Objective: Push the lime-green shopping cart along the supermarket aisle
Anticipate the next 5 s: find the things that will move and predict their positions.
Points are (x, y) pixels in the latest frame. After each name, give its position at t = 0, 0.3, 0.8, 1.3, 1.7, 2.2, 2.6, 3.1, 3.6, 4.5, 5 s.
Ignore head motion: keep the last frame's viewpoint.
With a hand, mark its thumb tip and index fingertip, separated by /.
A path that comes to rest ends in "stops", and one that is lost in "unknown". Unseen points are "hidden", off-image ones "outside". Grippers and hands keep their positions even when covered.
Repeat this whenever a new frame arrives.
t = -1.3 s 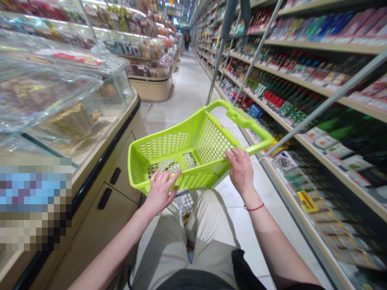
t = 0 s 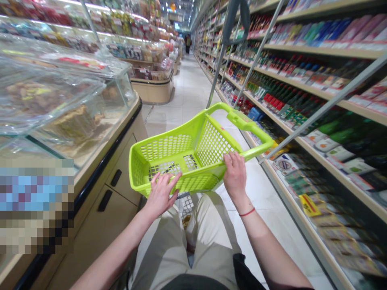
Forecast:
left hand: (176, 188)/(181, 173) (175, 189)/(181, 173) (176, 189)/(182, 173) (176, 189)/(181, 174) (177, 189)/(181, 174) (176, 189)/(181, 175) (176, 189)/(181, 174) (176, 189)/(182, 174) (176, 189)/(182, 173) (171, 190)/(177, 173) (167, 192)/(172, 177)
right hand: (229, 166)/(222, 154) (219, 169)/(212, 159) (233, 165)/(226, 153) (220, 170)/(212, 160) (232, 165)/(225, 154) (221, 169)/(213, 160) (227, 167)/(221, 156) (226, 168)/(217, 159) (214, 172)/(206, 162) (217, 170)/(209, 160) (221, 165)/(215, 158)

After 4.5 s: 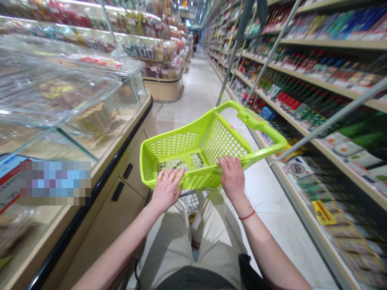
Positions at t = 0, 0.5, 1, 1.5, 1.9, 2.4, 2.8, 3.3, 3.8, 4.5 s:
right hand: (226, 169)/(218, 159) (230, 164)/(224, 157) (212, 171)/(205, 162) (231, 166)/(225, 155) (223, 170)/(214, 159) (226, 167)/(220, 156) (225, 168)/(215, 159) (218, 170)/(210, 161) (226, 168)/(218, 159) (214, 172)/(206, 163)

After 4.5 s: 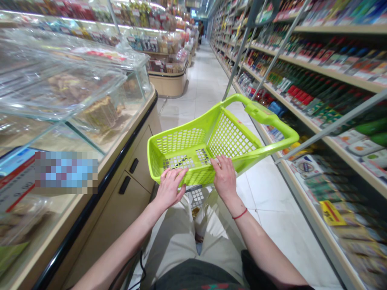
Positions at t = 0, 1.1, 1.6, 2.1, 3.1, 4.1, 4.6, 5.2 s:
right hand: (220, 169)/(211, 159) (224, 167)/(215, 158) (216, 170)/(205, 159) (232, 165)/(223, 155) (227, 165)/(219, 156) (227, 166)/(219, 156) (214, 168)/(206, 159) (228, 165)/(220, 157)

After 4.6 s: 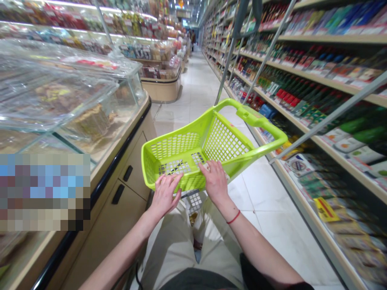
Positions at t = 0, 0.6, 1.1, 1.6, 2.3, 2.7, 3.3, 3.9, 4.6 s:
right hand: (209, 172)/(201, 163) (223, 168)/(214, 160) (214, 171)/(206, 162) (218, 172)/(208, 162) (217, 172)/(205, 163) (202, 177)/(190, 167) (212, 173)/(202, 164) (216, 171)/(205, 164) (198, 178)/(188, 169)

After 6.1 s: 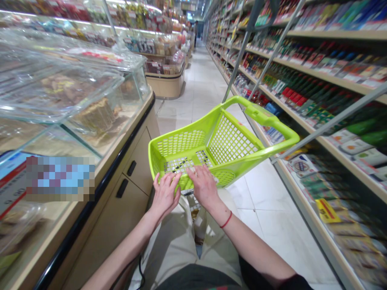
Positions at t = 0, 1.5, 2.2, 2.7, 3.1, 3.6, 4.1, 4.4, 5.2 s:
right hand: (196, 178)/(187, 169) (191, 180)/(183, 170) (181, 184)/(175, 172) (194, 180)/(184, 170) (186, 183)/(176, 173) (187, 182)/(179, 171) (202, 177)/(192, 167) (186, 182)/(180, 170) (191, 181)/(184, 169)

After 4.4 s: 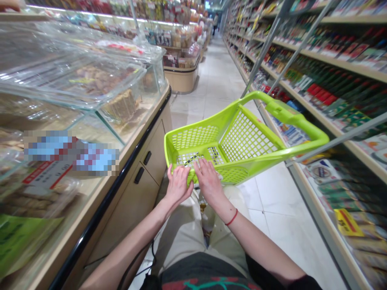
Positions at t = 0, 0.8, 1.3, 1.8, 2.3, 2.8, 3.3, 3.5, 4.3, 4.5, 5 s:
left hand: (191, 181)/(192, 169) (191, 181)/(191, 169) (191, 180)/(190, 170) (191, 180)/(189, 170) (195, 181)/(196, 164) stops
right hand: (200, 175)/(194, 163) (205, 174)/(199, 162) (222, 172)/(212, 160) (208, 173)/(199, 162) (229, 169)/(220, 158) (217, 172)/(208, 161) (220, 171)/(212, 159) (225, 170)/(216, 159) (233, 168)/(224, 159) (241, 167)/(231, 157) (237, 170)/(225, 159)

